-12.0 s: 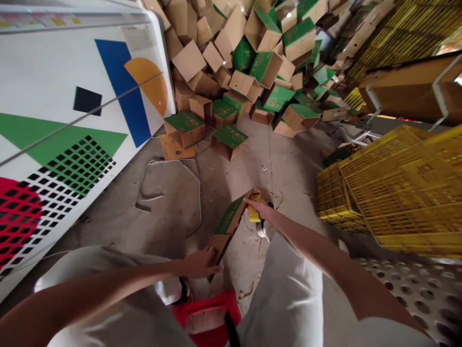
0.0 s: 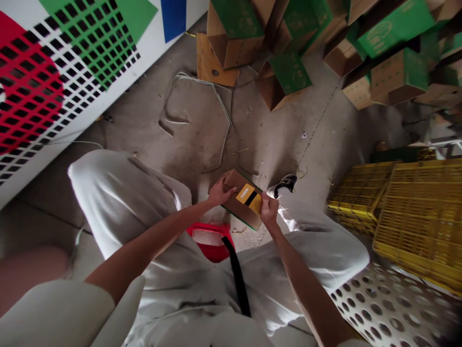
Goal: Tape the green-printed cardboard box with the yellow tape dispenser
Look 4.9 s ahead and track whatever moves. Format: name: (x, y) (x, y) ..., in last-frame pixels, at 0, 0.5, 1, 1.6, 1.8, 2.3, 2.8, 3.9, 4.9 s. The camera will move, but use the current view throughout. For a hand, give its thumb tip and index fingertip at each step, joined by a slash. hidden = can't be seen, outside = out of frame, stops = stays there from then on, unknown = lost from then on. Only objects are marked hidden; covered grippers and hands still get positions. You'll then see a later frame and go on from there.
yellow tape dispenser: (250, 199) (247, 198) (249, 197) (249, 198) (248, 197) (245, 196) stops
right hand: (264, 191)/(264, 206) (260, 190)/(259, 204) (260, 191)/(258, 203) (260, 191)/(258, 203) (260, 191)/(256, 203) (258, 191)/(256, 201) stops

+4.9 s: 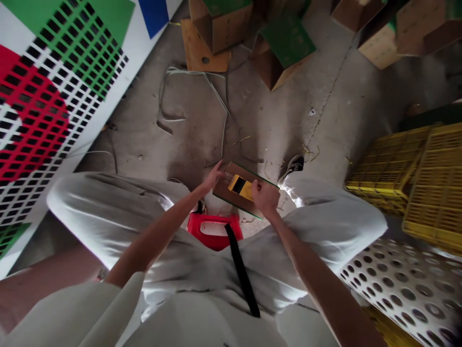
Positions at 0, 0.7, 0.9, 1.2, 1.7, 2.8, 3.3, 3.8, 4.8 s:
green-printed cardboard box: (242, 191) (247, 191) (247, 190) (248, 191) (251, 193) (252, 195) (257, 195) (262, 194) (275, 205)
yellow tape dispenser: (243, 187) (244, 186) (244, 187) (244, 188) (242, 190) (247, 192) (247, 191) (248, 193) (279, 213)
left hand: (225, 173)/(226, 160) (230, 185)/(227, 177) (231, 183)/(227, 175) (232, 182)/(230, 177) (235, 188)/(229, 176) (236, 183)/(231, 180) unknown

